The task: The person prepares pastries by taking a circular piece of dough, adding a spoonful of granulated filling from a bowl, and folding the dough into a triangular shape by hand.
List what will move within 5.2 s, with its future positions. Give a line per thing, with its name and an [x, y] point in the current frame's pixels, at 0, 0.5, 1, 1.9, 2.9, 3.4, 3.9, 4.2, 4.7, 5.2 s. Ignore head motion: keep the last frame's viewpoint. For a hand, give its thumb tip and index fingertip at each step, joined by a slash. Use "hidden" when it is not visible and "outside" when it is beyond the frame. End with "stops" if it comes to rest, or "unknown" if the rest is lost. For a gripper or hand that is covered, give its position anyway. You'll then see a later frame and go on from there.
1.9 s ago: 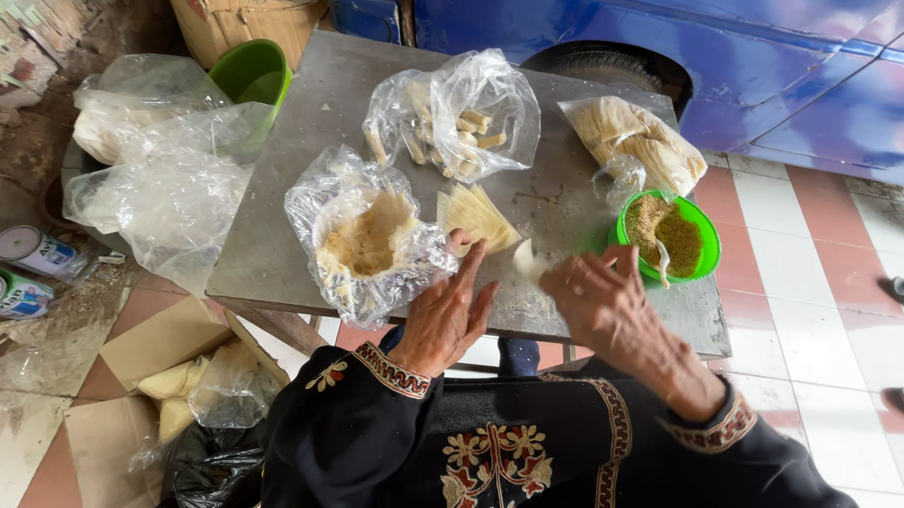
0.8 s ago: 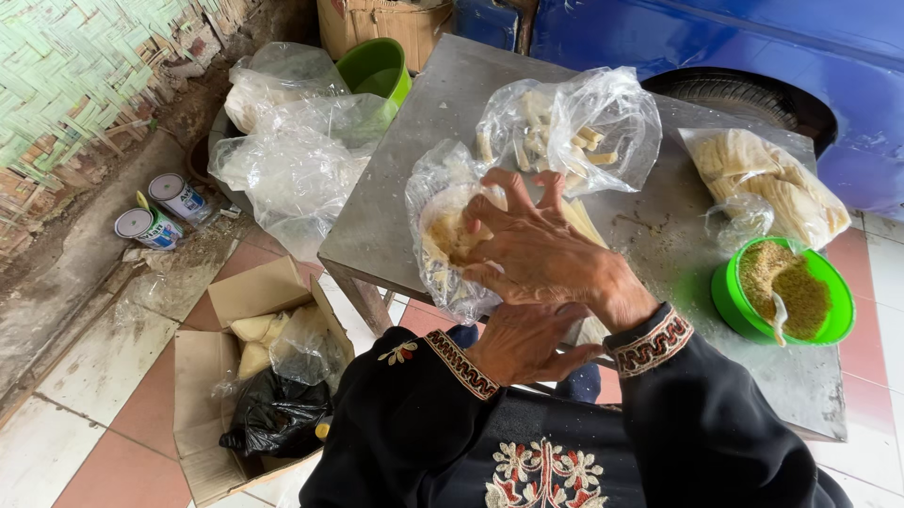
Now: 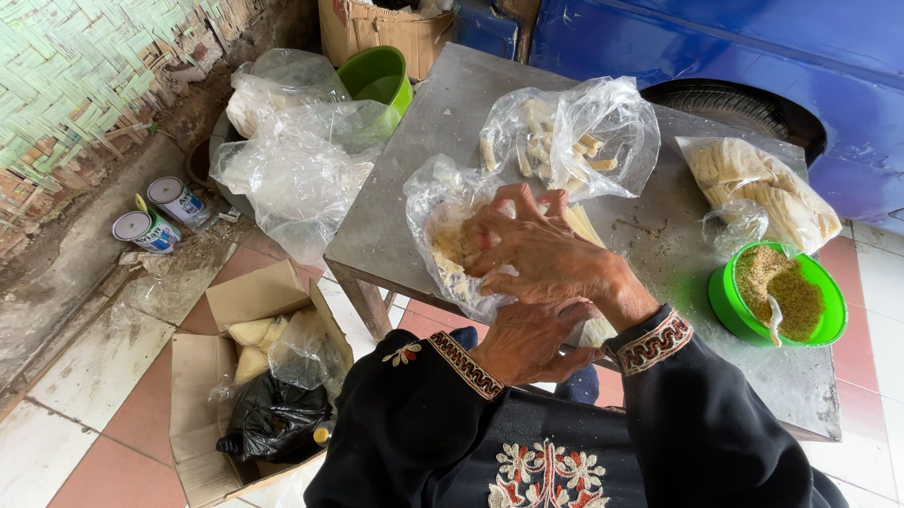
thin triangular pastry wrapper: [596, 333] [593, 333] [608, 342] [622, 332] [617, 334] [627, 320] stops
small pale plastic spoon: [775, 319] [775, 319] [775, 319] [775, 319] [775, 319] [775, 319] [798, 314] [822, 309] [800, 303] [814, 299]
left hand: [597, 354]/[589, 313] [598, 355]/[589, 312] [596, 355]/[581, 313] [600, 366]/[606, 320] [600, 361]/[603, 321] [589, 359]/[604, 314] [595, 350]/[603, 321] [598, 352]/[604, 320] [597, 347]/[604, 323] [593, 345]/[603, 331]
right hand: [481, 302]/[476, 278] [487, 312]/[476, 280] [508, 315]/[500, 251] [647, 326]/[629, 285] [650, 324]/[619, 291] [772, 354]/[822, 316] [844, 343]/[872, 307] [782, 333]/[787, 317] [841, 327]/[843, 314] outside/[871, 330]

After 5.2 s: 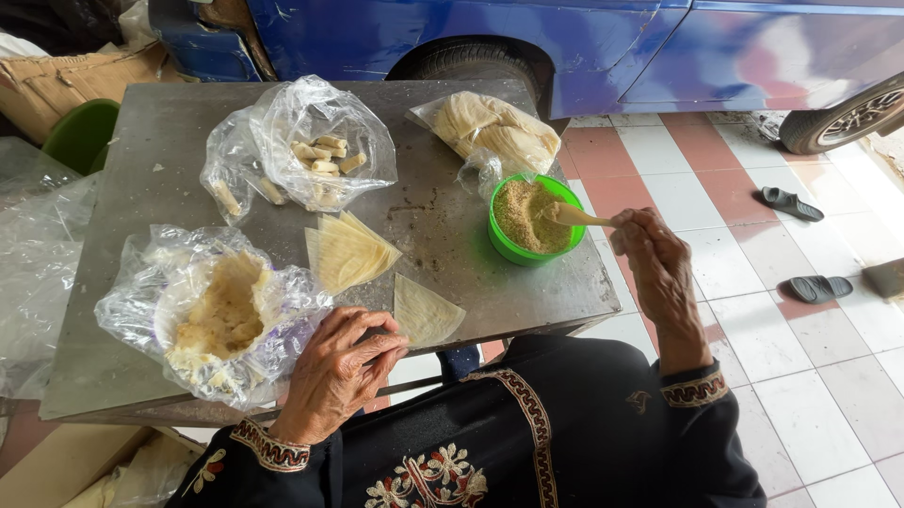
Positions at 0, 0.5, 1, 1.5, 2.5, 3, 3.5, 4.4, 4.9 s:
small pale plastic spoon: [576, 216] [465, 309] [455, 319] [568, 222] [546, 241] stops
left hand: [398, 356]/[400, 339] [395, 356]/[404, 343] [398, 354]/[407, 343] [397, 358]/[413, 340] [398, 355]/[407, 341] [417, 355]/[418, 336] [417, 356]/[415, 342] [405, 328]/[405, 310] [404, 323]/[405, 314]
right hand: [631, 225]/[611, 229] [522, 306]/[508, 310] [497, 349]/[482, 339] [566, 264]/[560, 251] [444, 337]/[440, 325] [446, 336]/[430, 314] [444, 341]/[424, 325] [432, 321]/[422, 304] [428, 321]/[427, 291]

